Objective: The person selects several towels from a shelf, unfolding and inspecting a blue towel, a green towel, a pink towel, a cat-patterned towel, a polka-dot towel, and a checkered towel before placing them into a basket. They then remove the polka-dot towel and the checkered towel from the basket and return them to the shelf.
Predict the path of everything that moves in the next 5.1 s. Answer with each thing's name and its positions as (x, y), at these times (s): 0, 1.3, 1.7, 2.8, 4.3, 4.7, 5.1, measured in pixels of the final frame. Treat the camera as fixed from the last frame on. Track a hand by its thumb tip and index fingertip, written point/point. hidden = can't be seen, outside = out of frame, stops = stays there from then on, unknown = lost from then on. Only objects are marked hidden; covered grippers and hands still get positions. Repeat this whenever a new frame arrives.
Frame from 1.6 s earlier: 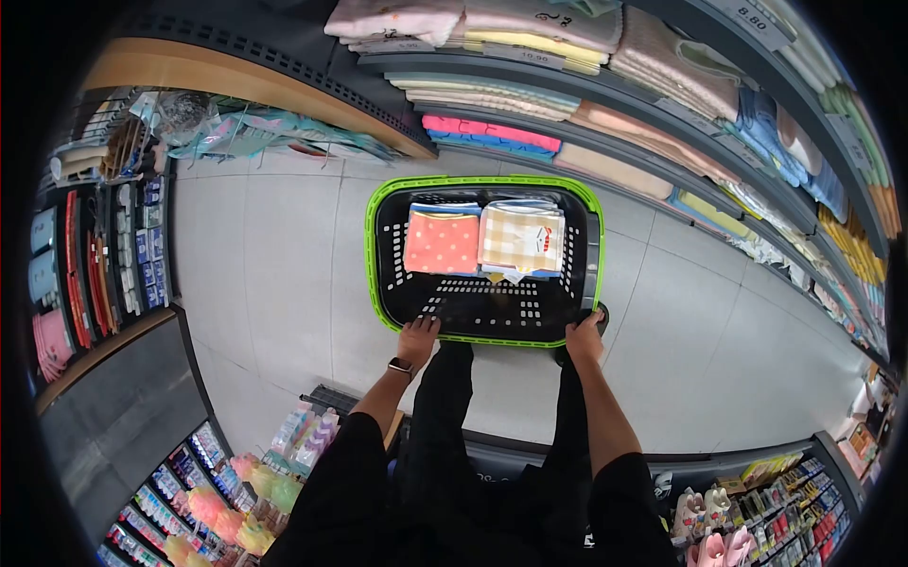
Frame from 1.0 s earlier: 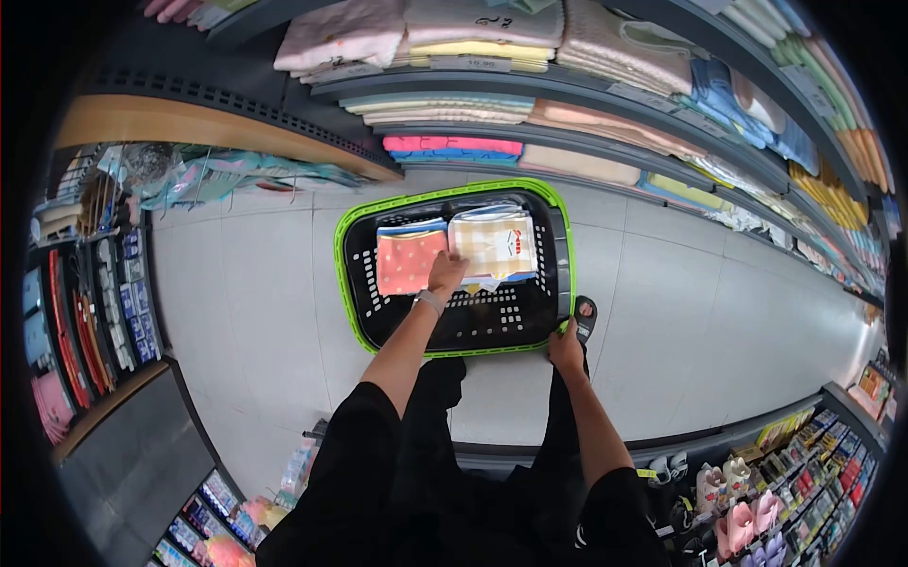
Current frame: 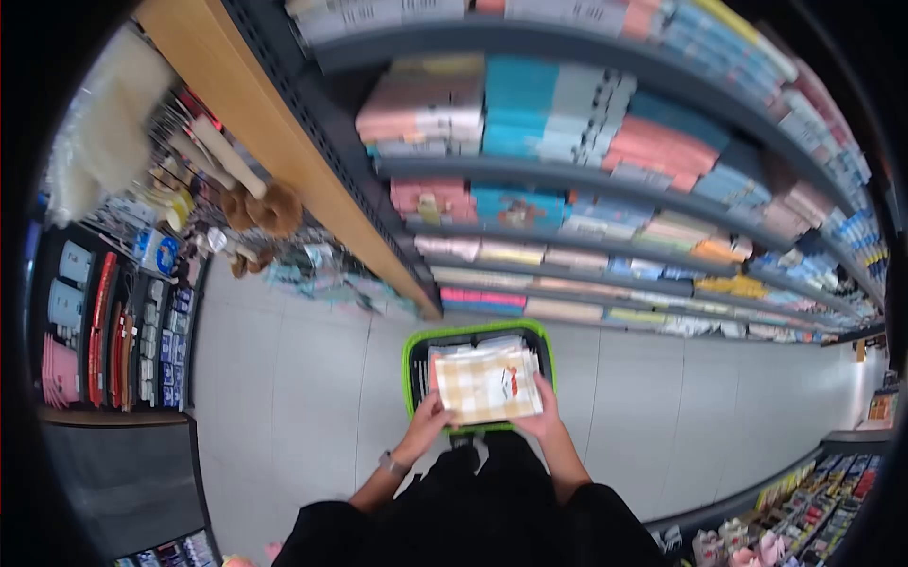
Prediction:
beige checkered towel: (487, 386) (455, 334) (441, 362) (426, 399) (451, 367) (451, 299) outside
left hand: (452, 415)/(454, 401) (375, 342)/(377, 329) (370, 336)/(378, 314) (452, 387)/(451, 371) (364, 314)/(368, 291) (381, 299)/(391, 264) outside
right hand: (538, 374)/(509, 367) (501, 365)/(483, 331) (484, 380)/(471, 343) (433, 403)/(427, 384) (481, 372)/(476, 346) (494, 325)/(487, 279) outside

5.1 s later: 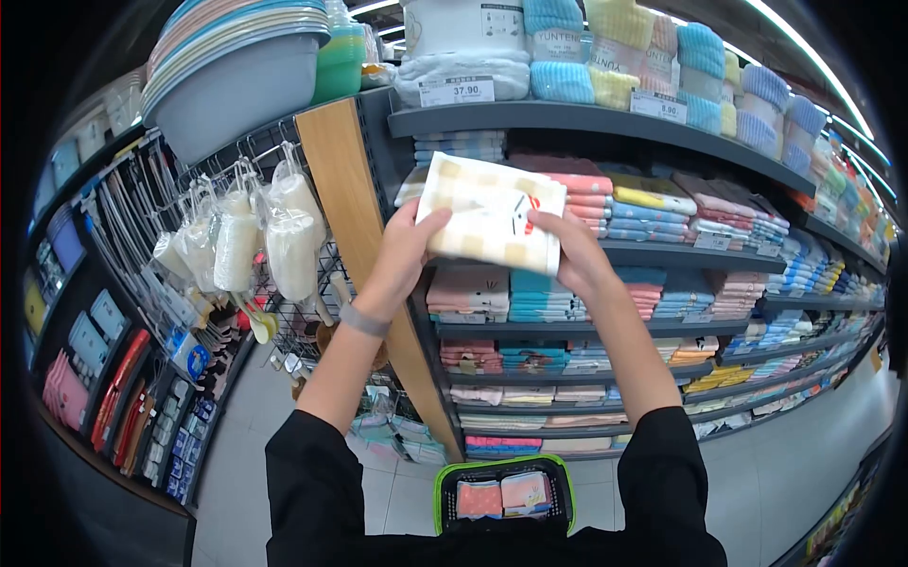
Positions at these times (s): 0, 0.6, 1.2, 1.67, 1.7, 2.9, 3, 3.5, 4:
beige checkered towel: (492, 215) (470, 161) (471, 174) (467, 177) (467, 178) (462, 179) (462, 179) (461, 179) (470, 178)
left hand: (447, 210)/(450, 200) (424, 159)/(406, 138) (444, 192)/(437, 171) (431, 189)/(430, 173) (428, 189)/(429, 174) (435, 192)/(426, 180) (433, 191)/(425, 180) (438, 185)/(430, 178) (462, 154)/(431, 174)
right hand: (533, 213)/(524, 201) (495, 141)/(490, 142) (480, 151)/(485, 160) (494, 171)/(506, 155) (495, 175)/(505, 156) (493, 198)/(494, 170) (492, 199)/(494, 170) (495, 201)/(491, 168) (520, 215)/(516, 184)

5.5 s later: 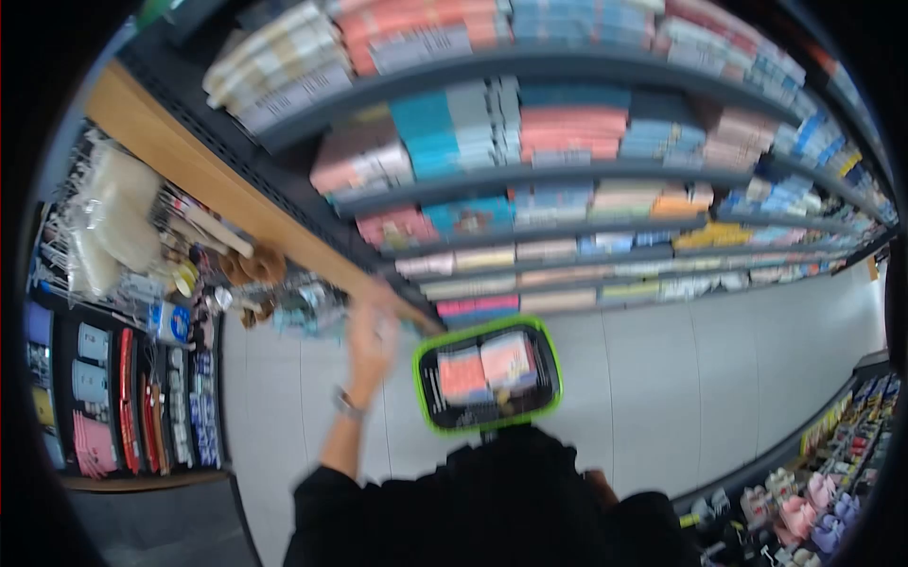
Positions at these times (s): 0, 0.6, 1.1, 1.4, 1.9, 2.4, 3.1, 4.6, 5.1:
coral polka-dot towel: (461, 376) (461, 376) (461, 376) (462, 371) (462, 362) (532, 340) outside outside outside
left hand: (386, 316)/(386, 298) (432, 421)/(435, 429) (449, 385)/(447, 385) (450, 380)/(449, 383) (437, 378)/(440, 368) (494, 355)/(499, 331) outside outside outside
right hand: (582, 472)/(581, 470) (575, 482)/(574, 479) (590, 518)/(589, 521) (586, 514)/(585, 516) (550, 422)/(537, 429) (563, 343)/(557, 327) outside outside outside

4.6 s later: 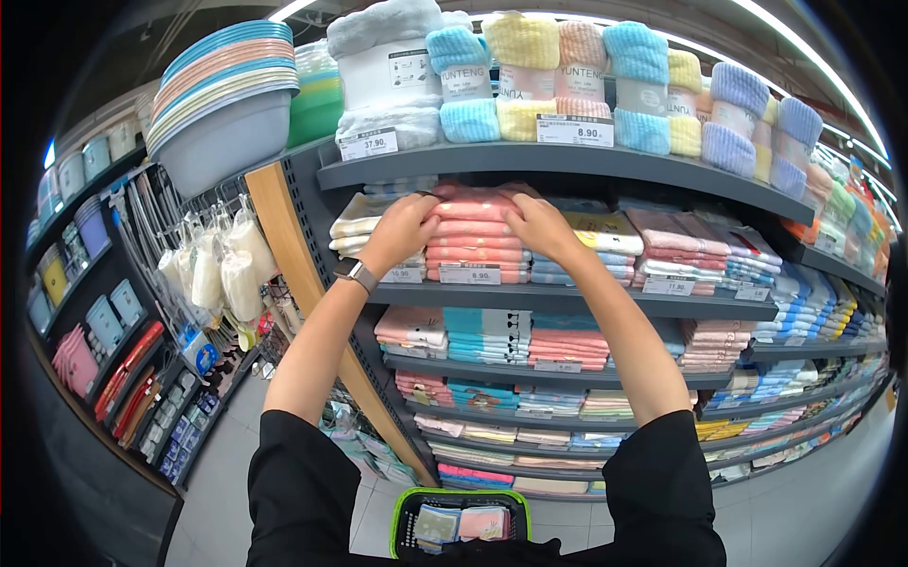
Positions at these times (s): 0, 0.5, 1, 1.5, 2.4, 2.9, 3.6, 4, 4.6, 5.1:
left hand: (434, 215)/(436, 205) (456, 238)/(448, 208) (437, 217)/(434, 207) (456, 231)/(456, 200) outside (423, 558)/(421, 557) (446, 555)/(448, 559) (467, 529)/(464, 532) (471, 516)/(472, 515) (446, 523)/(447, 521)
right hand: (507, 212)/(509, 194) (513, 231)/(523, 184) (520, 219)/(527, 206) (512, 223)/(515, 195) outside outside outside outside outside (504, 522)/(492, 519)

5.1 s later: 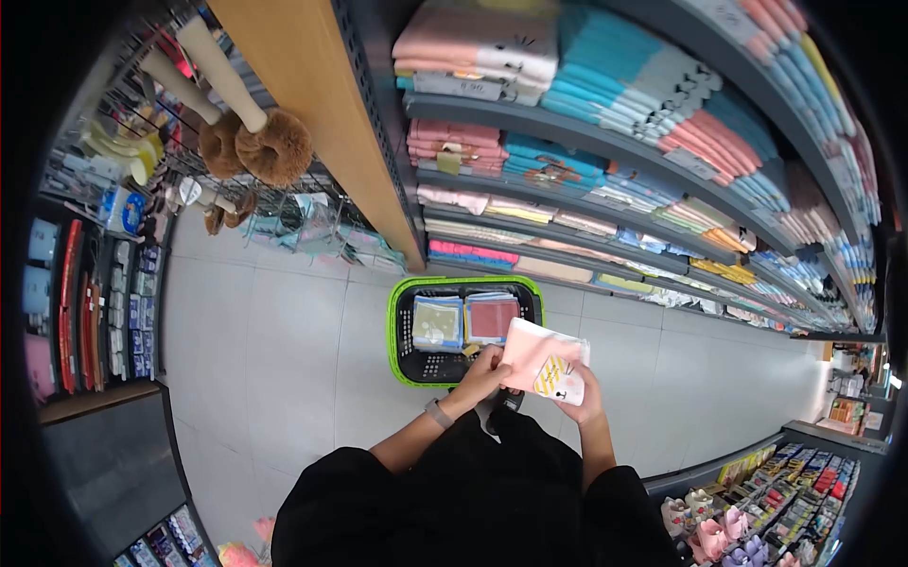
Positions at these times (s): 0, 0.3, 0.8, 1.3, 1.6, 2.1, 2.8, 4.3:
pale pink cat-patterned towel: (545, 361) (585, 358) (666, 343) (688, 338) (682, 340) (683, 350) (679, 352) (695, 355)
left hand: (511, 368)/(508, 362) (570, 409)/(581, 365) (661, 382)/(675, 357) (674, 363)/(685, 340) (640, 350)/(640, 311) (656, 402)/(681, 364) (650, 395)/(672, 370) (673, 402)/(695, 368)
right hand: (584, 360)/(564, 353) (605, 364)/(583, 351) (670, 343)/(650, 329) (682, 338)/(667, 327) (687, 343)/(665, 327) (676, 348)/(653, 328) (671, 353)/(649, 335) (694, 355)/(670, 340)

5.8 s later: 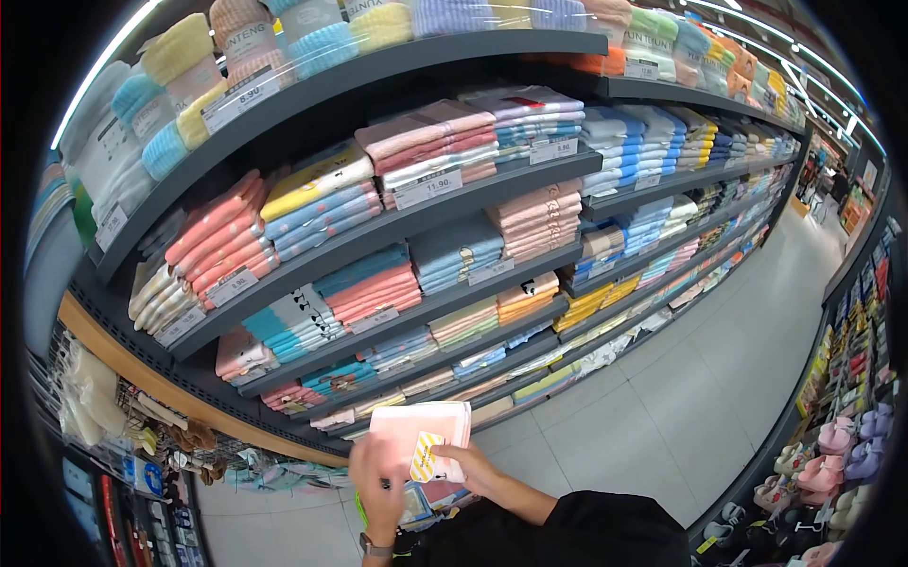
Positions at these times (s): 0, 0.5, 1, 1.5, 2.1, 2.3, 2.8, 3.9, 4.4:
pale pink cat-patterned towel: (421, 441) (432, 436) (414, 462) (438, 488) (424, 481) (421, 479) (420, 479) (421, 473) (410, 478)
left hand: (407, 468)/(395, 444) (399, 447)/(388, 425) (379, 466)/(372, 449) (411, 498)/(402, 479) (405, 505)/(405, 487) (403, 502)/(402, 490) (400, 502)/(401, 493) (399, 501)/(400, 491) (378, 477)/(375, 463)
right hand: (435, 448)/(427, 439) (451, 440)/(442, 429) (436, 460)/(431, 452) (459, 487)/(453, 472) (440, 482)/(436, 471) (438, 483)/(434, 472) (440, 485)/(436, 472) (444, 478)/(439, 465) (437, 474)/(430, 465)

